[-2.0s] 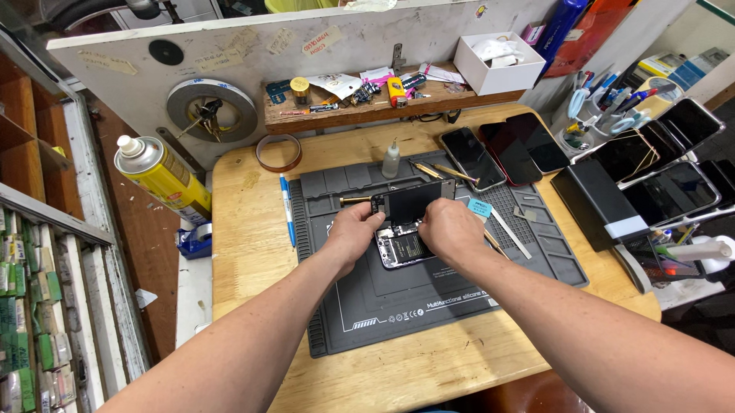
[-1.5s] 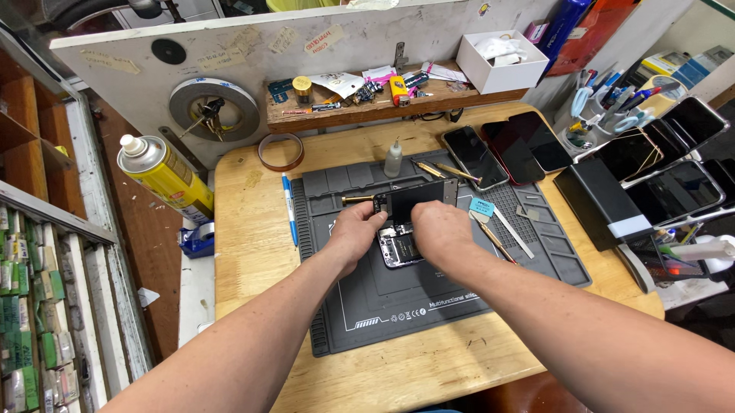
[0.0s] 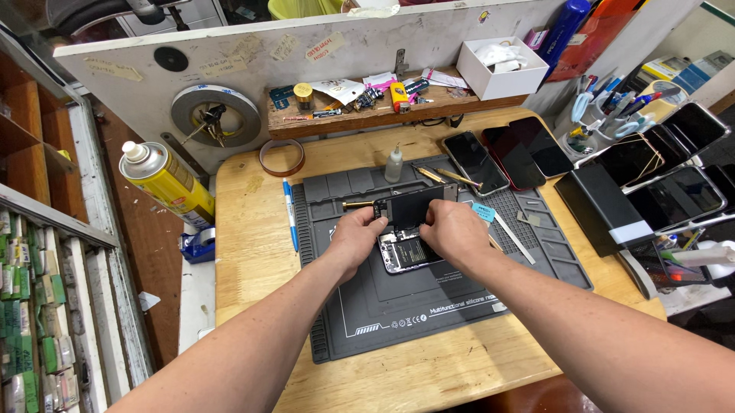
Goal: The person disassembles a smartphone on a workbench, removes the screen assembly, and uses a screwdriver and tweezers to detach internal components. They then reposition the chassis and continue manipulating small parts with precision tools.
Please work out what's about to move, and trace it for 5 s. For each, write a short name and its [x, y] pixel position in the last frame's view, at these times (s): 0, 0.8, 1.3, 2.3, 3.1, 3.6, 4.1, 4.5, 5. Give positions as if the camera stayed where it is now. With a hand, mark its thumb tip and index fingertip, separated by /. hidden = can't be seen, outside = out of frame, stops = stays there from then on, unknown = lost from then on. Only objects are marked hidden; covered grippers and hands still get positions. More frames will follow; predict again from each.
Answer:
phone screen assembly: [415, 206] [415, 206] [416, 206] [415, 205] [412, 206] [418, 190] [479, 199] [473, 203] [425, 256]
phone chassis with battery: [410, 252] [410, 252] [410, 252] [410, 252] [410, 252] [410, 252] [440, 235] [449, 240] [377, 305]
left hand: [384, 219]/[390, 218] [384, 219]/[389, 217] [383, 219]/[389, 219] [384, 218]/[388, 215] [382, 217]/[390, 213] [392, 186]/[402, 189] [436, 267]/[422, 226] [440, 270]/[426, 223] [337, 309]/[372, 283]
right hand: [425, 228]/[432, 225] [425, 230]/[421, 228] [419, 239]/[416, 233] [418, 237]/[417, 236] [414, 233]/[414, 226] [443, 183]/[439, 166] [502, 200]/[496, 197] [499, 204]/[493, 202] [444, 259]/[444, 257]

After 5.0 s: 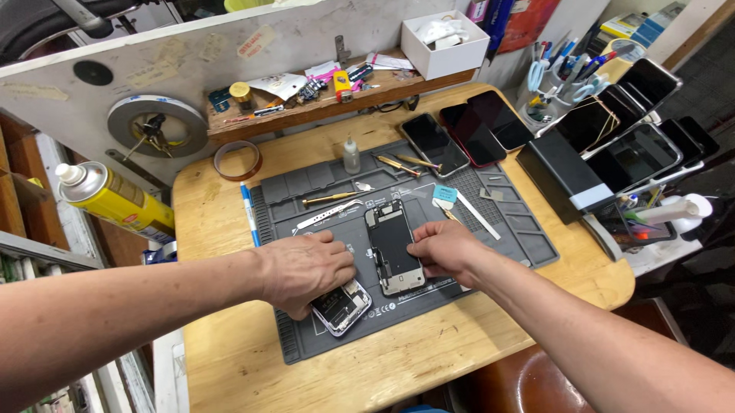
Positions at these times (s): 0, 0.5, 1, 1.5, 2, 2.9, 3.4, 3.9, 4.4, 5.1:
phone screen assembly: [394, 245] [391, 248] [382, 248] [392, 249] [392, 249] [392, 249] [390, 234] [390, 226] stops
phone chassis with battery: [338, 301] [337, 292] [338, 278] [338, 278] [338, 278] [340, 258] [343, 246] [330, 233] stops
copper precision screwdriver: [452, 218] [452, 218] [452, 218] [452, 218] [452, 218] [452, 218] [452, 218] [451, 219] [430, 182] [422, 175]
silver perforated tweezers: [327, 215] [327, 215] [322, 210] [336, 209] [336, 178] [321, 192] stops
left hand: [299, 309]/[334, 279] [303, 295]/[343, 283] [292, 220]/[295, 219] [312, 227]/[306, 219] [308, 188]/[318, 184] [319, 260]/[328, 261] [341, 254]/[336, 227] [352, 232]/[355, 225] [379, 186]/[387, 189] [386, 210]/[395, 218]
right hand: [410, 246]/[410, 245] [399, 247]/[411, 224] [366, 236]/[373, 231] [391, 203]/[391, 202] [414, 216]/[413, 214] [354, 256]/[353, 255] [402, 286]/[394, 211] [447, 227]/[462, 224] [418, 186]/[418, 183] [408, 191]/[408, 185]

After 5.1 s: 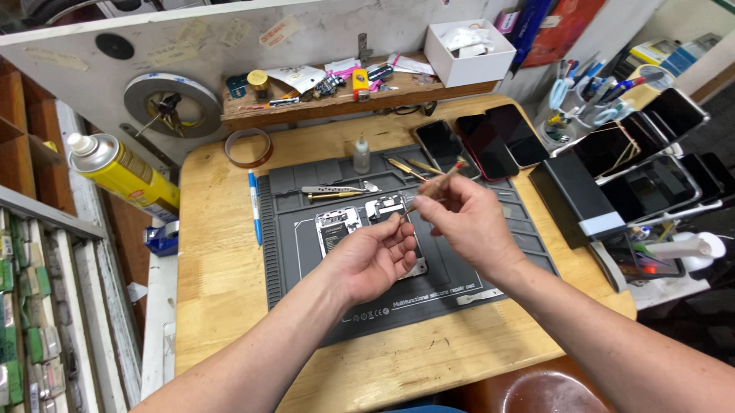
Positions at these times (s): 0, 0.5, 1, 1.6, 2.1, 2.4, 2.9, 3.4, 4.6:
copper precision screwdriver: [439, 186] [431, 175] [429, 184] [429, 182] [427, 183] [427, 183] [408, 189] [410, 191] [417, 192]
left hand: [396, 215]/[404, 225] [411, 255]/[398, 221] [410, 241]/[393, 209] [405, 248]/[389, 211] [407, 244]/[389, 217] [408, 244]/[390, 218] [406, 243]/[389, 213] [405, 244]/[388, 211] [406, 225]/[389, 217]
right hand: [422, 200]/[422, 193] [423, 177]/[426, 170] [424, 184]/[431, 159] [424, 186]/[429, 163] [424, 187]/[428, 163] [424, 187]/[428, 163] [398, 182]/[416, 182] [405, 180]/[412, 176] [416, 185]/[412, 173]

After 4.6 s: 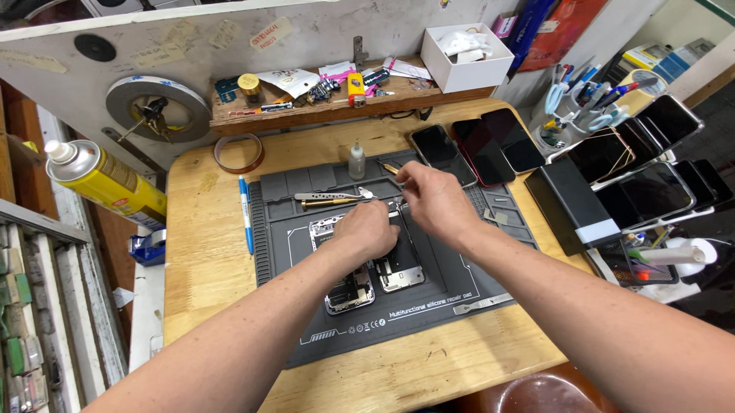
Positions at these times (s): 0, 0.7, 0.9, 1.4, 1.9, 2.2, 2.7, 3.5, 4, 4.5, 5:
copper precision screwdriver: [405, 198] [438, 194] [463, 183] [566, 192] [536, 182] [489, 182] [445, 190] [415, 186] [417, 185] [398, 194] [386, 196]
left hand: [396, 232]/[378, 224] [398, 206]/[396, 205] [423, 204]/[419, 206] [509, 223]/[508, 225] [498, 221]/[497, 220] [451, 204]/[449, 207] [375, 209]/[375, 213] [380, 233]/[383, 215] [383, 233]/[384, 214] [384, 234]/[381, 223] [383, 236]/[380, 220]
right hand: [405, 192]/[400, 179] [437, 188]/[441, 175] [475, 175]/[482, 162] [575, 184]/[580, 176] [545, 173]/[550, 167] [499, 173]/[503, 166] [445, 185]/[453, 171] [414, 188]/[412, 169] [415, 187]/[411, 170] [391, 184]/[401, 179] [389, 190]/[375, 180]

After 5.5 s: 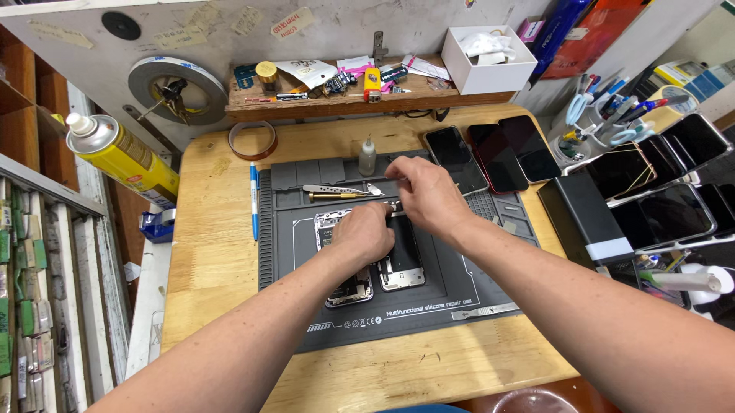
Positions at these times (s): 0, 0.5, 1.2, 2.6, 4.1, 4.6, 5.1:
copper precision screwdriver: [401, 195] [434, 184] [538, 224] [299, 187] [405, 182] [402, 195] [373, 187]
yellow spray can: [126, 161] [126, 161] [126, 161] [126, 161] [126, 161] [126, 161] [79, 127]
left hand: [388, 234]/[389, 213] [407, 209]/[397, 195] [439, 205]/[436, 206] [290, 199]/[289, 199] [289, 213]/[290, 213] [155, 162]/[72, 168] [118, 122]/[40, 123]
right hand: [404, 183]/[392, 173] [440, 172]/[440, 155] [536, 230]/[534, 220] [301, 186]/[296, 179] [399, 179]/[402, 170] [395, 187]/[398, 174] [363, 177]/[364, 166]

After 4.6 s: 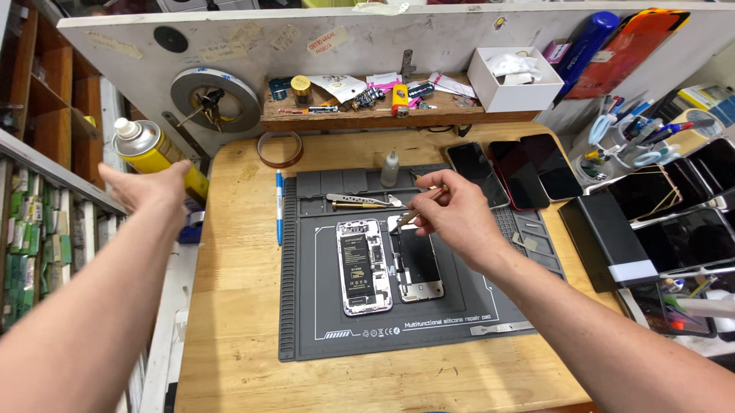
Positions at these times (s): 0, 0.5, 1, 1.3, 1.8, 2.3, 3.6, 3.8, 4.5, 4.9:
copper precision screwdriver: [421, 208] [394, 199] [381, 193] [391, 199] [405, 202] [436, 209] [428, 201] [423, 206] [422, 201] [411, 208]
yellow spray can: [161, 161] [122, 131] [220, 154] [214, 151] [215, 157] stops
left hand: [184, 167]/[108, 169] [156, 128]/[86, 126] [251, 147]/[190, 152] [249, 146]/[187, 149] [257, 178]/[196, 166] [335, 233]/[331, 233] [423, 263]/[406, 225] [423, 262]/[402, 228] stops
right hand: [415, 199]/[417, 187] [385, 188]/[386, 178] [372, 185]/[377, 176] [384, 188]/[386, 180] [398, 192]/[400, 185] [434, 205]/[438, 192] [429, 198]/[428, 186] [425, 200]/[423, 189] [425, 198]/[422, 186] [413, 197]/[412, 188]

